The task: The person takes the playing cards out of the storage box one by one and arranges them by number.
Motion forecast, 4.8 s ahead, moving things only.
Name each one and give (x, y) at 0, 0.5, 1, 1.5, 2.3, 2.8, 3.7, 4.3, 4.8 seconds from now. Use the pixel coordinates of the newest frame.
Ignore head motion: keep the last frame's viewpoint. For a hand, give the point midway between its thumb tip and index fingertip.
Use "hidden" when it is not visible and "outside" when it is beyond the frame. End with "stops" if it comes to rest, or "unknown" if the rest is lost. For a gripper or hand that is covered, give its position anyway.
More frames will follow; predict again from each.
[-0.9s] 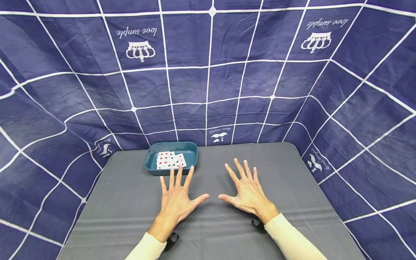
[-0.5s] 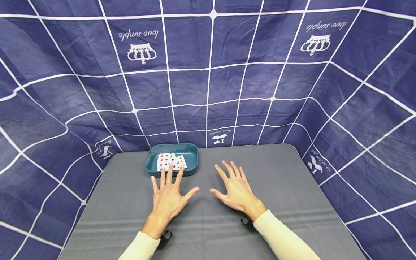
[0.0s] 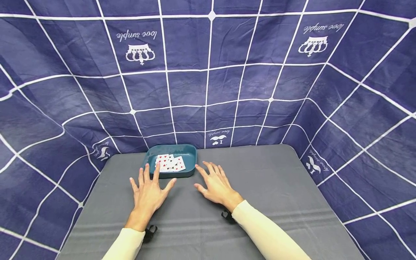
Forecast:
teal plastic storage box: (170, 161) (170, 161) (174, 168) (181, 178) (192, 189) stops
six of hearts playing card: (163, 162) (163, 162) (166, 171) (169, 180) (178, 189) (178, 190) (178, 190) (178, 194) (179, 194)
left hand: (163, 172) (157, 177) (156, 182) (164, 176) (172, 187) (171, 187) stops
right hand: (192, 176) (187, 177) (193, 182) (199, 190) (211, 205) (211, 198) (176, 190) (175, 197) (175, 200)

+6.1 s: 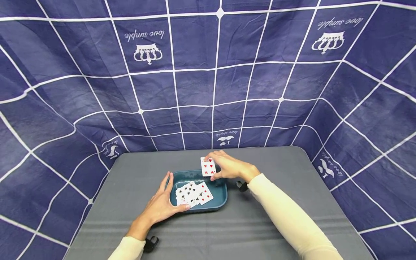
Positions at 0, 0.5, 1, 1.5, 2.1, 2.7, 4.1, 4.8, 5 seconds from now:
six of hearts playing card: (208, 166) (229, 156) (236, 161) (237, 163) (236, 162) stops
right hand: (205, 172) (226, 161) (233, 168) (235, 168) (234, 165) (221, 165) (182, 196) (178, 197) (177, 196)

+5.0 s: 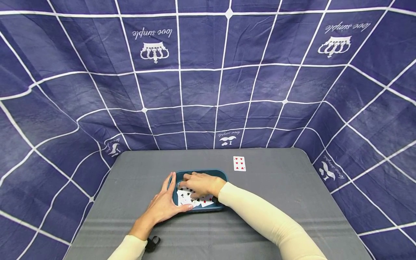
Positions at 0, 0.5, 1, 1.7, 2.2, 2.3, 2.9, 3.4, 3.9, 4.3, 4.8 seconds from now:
seven of spades playing card: (190, 191) (190, 191) (190, 190) (193, 184) (199, 179) (201, 179) (214, 178) (225, 175) (236, 174) (244, 177) (246, 182)
right hand: (180, 196) (180, 194) (181, 192) (183, 188) (193, 182) (195, 181) (205, 180) (216, 178) (228, 176) (236, 178) (238, 187)

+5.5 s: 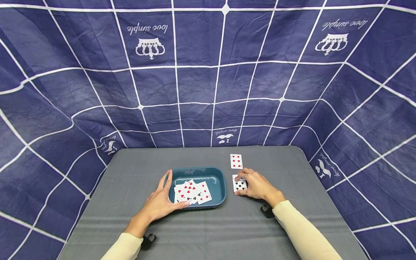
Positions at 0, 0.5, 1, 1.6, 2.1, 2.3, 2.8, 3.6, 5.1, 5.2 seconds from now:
right hand: (234, 190) (234, 190) (234, 190) (229, 184) (214, 179) (206, 180) (187, 187) (179, 192) stops

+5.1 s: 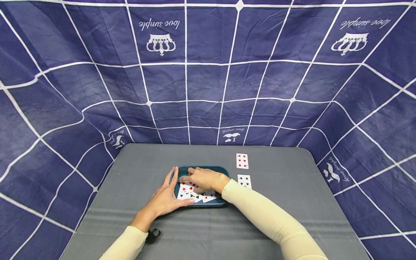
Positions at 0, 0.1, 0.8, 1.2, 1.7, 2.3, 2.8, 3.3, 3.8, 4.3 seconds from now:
seven of hearts playing card: (192, 187) (192, 186) (192, 185) (196, 179) (202, 175) (211, 172) (225, 170) (240, 170) (255, 174) (262, 179)
right hand: (182, 189) (182, 189) (186, 187) (189, 182) (193, 178) (205, 175) (219, 171) (232, 171) (248, 174) (257, 181)

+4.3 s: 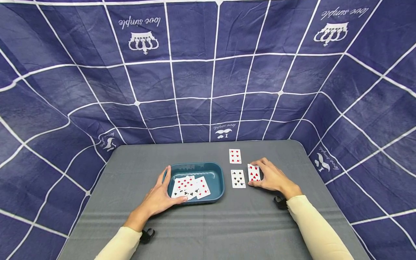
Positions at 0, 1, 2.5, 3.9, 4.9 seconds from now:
right hand: (249, 175) (252, 180) (218, 172) (179, 186) (179, 186)

